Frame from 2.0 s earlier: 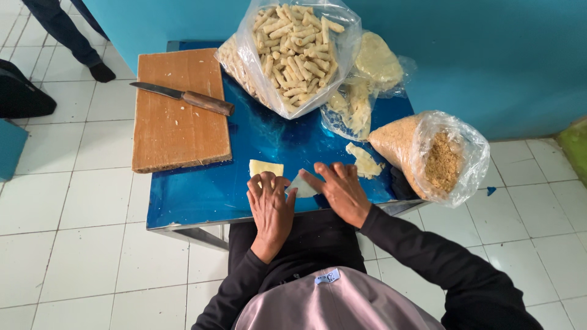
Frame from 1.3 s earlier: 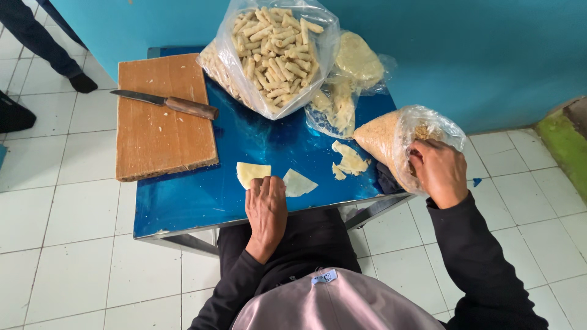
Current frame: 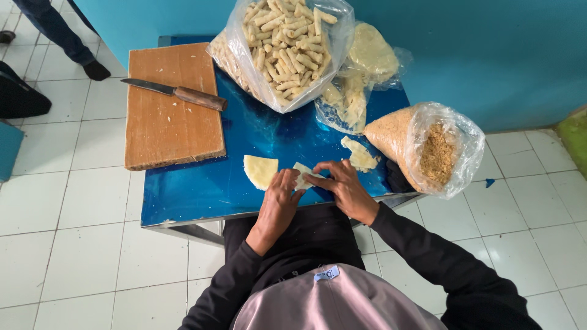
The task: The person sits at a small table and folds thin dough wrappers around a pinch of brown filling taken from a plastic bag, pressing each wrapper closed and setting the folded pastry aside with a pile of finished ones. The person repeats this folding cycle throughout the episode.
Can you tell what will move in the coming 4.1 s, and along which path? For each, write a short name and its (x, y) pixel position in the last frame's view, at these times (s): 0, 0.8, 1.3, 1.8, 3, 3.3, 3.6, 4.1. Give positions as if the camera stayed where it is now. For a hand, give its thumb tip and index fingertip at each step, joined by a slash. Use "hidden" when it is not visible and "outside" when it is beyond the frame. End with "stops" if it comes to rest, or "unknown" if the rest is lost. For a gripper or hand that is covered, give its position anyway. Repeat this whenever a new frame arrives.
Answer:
thin dough wrapper: (304, 177) (306, 175) (303, 176) (305, 176) (299, 175) (301, 172) (300, 170) (296, 164)
left hand: (303, 192)/(299, 175) (300, 188)/(302, 181) (304, 192)/(304, 180) (297, 175)/(299, 172) (300, 181)/(300, 174) (298, 179)/(296, 172) (297, 177)/(296, 166) (261, 167)/(242, 155)
right hand: (334, 189)/(304, 176) (326, 188)/(321, 175) (315, 184)/(310, 178) (307, 174)/(307, 171) (306, 179)/(305, 174) (306, 179)/(306, 171) (310, 174)/(302, 167) (315, 165)/(298, 157)

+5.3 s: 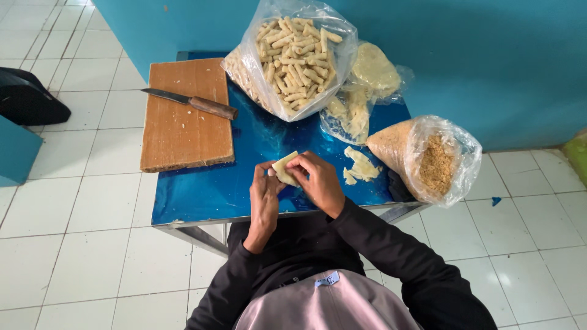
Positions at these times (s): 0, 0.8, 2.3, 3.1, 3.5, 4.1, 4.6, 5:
stack of pale yellow dough wrappers: (285, 169) (292, 174) (257, 173) (250, 176) stops
thin dough wrapper: hidden hidden (309, 169) (307, 184) stops
left hand: (270, 169)/(277, 164) (290, 174)/(286, 172) (246, 172)/(242, 162) (307, 206)/(308, 192) stops
right hand: (286, 169)/(289, 163) (301, 171)/(297, 175) (315, 178)/(315, 176) (352, 122)/(336, 118) (344, 110)/(330, 115) (364, 134)/(357, 135) (369, 140)/(364, 142) (361, 144)/(356, 148)

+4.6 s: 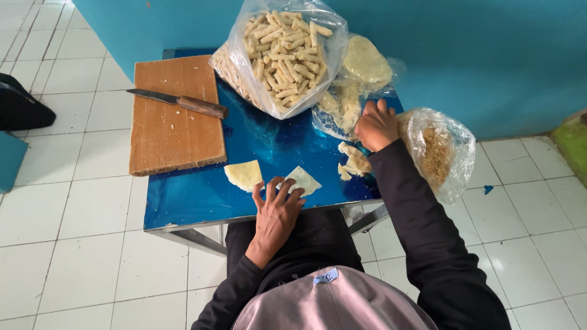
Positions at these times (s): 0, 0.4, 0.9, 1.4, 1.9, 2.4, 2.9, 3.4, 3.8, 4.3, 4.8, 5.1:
left hand: (303, 200)/(302, 191) (303, 202)/(302, 192) (303, 201)/(302, 191) (303, 201)/(302, 192) (303, 201)/(302, 192) (299, 202)/(296, 187) (299, 202)/(296, 187) (290, 193)/(286, 180) (288, 190)/(282, 182) (288, 188)/(287, 181) (294, 185)/(291, 176) (302, 200)/(295, 181)
right hand: (362, 134)/(357, 136) (355, 138)/(349, 142) (359, 136)/(356, 141) (352, 131)/(340, 132) (346, 132)/(335, 139) (325, 173)/(300, 173) (322, 176)/(297, 170) (414, 156)/(399, 148) (422, 167)/(426, 161) (423, 149)/(425, 154) (299, 187)/(300, 184) (333, 191)/(304, 187)

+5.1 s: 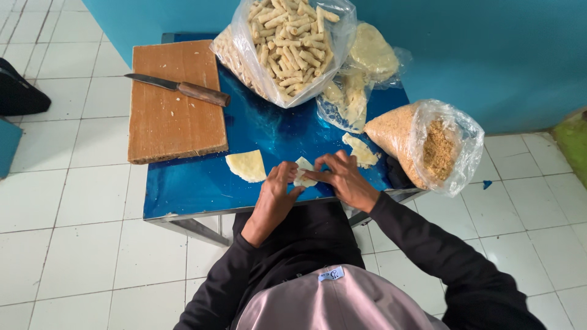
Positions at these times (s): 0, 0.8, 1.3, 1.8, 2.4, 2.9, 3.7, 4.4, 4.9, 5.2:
thin dough wrapper: (304, 172) (309, 171) (310, 170) (306, 170) (304, 168) (302, 170) (302, 166) (304, 163) (298, 158) (298, 155)
left hand: (302, 188)/(296, 168) (306, 186)/(303, 174) (306, 182)/(303, 173) (305, 181)/(304, 172) (298, 175)/(302, 168) (300, 179)/(300, 172) (300, 171)/(299, 166) (299, 167)/(299, 158) (256, 158)/(253, 144) (247, 163)/(241, 152)
right hand: (334, 180)/(305, 174) (326, 179)/(328, 175) (319, 184)/(321, 172) (316, 179)/(310, 169) (311, 171)/(310, 168) (307, 175)/(309, 170) (305, 173)/(309, 166) (309, 164)/(311, 159) (304, 160)/(304, 156) (302, 156)/(303, 152)

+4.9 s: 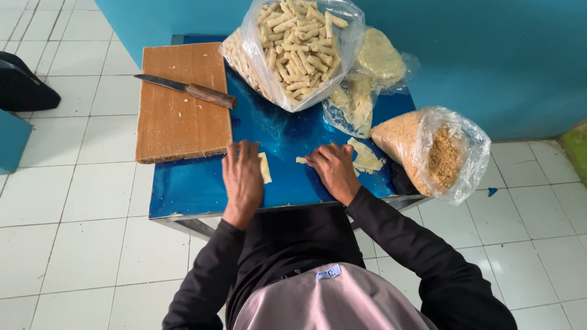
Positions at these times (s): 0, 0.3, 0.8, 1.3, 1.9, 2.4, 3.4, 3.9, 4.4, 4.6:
stack of pale yellow dough wrappers: (263, 168) (259, 169) (266, 165) (287, 164) (278, 170) (259, 167) (251, 164) stops
thin dough wrapper: (302, 160) (302, 157) (309, 63) hidden hidden hidden hidden hidden hidden hidden
thin dough wrapper: hidden hidden hidden hidden (317, 149) (309, 177) stops
left hand: (260, 160)/(257, 145) (251, 164)/(245, 153) (260, 158)/(255, 154) (287, 166)/(290, 157) (271, 163)/(272, 161) (259, 169)/(246, 148) (292, 178)/(294, 168) (294, 180)/(289, 166) (296, 183)/(287, 172) (296, 182)/(288, 172)
right hand: (307, 162)/(308, 158) (306, 158)/(307, 154) (332, 100)/(320, 93) (299, 169)/(299, 164) (337, 144)/(335, 144) (356, 140)/(340, 131) (371, 108)/(357, 103) (365, 114)/(350, 114) (353, 149)/(327, 149) (332, 173)/(309, 168)

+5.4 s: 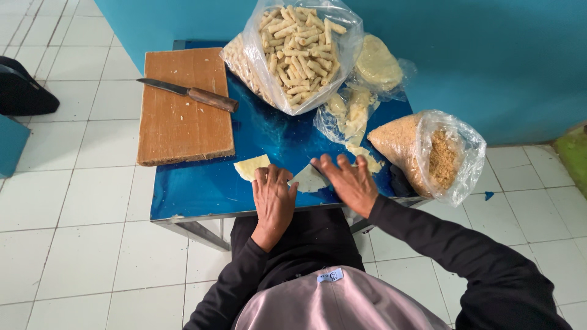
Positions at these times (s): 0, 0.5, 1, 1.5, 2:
left hand: (296, 186)/(289, 177) (296, 186)/(290, 178) (296, 182)/(290, 180) (296, 183)/(291, 171) (298, 183)/(288, 165)
right hand: (343, 170)/(316, 155) (345, 152)/(329, 140) (435, 149)/(411, 139) (427, 167)/(432, 165) (374, 157)/(373, 158)

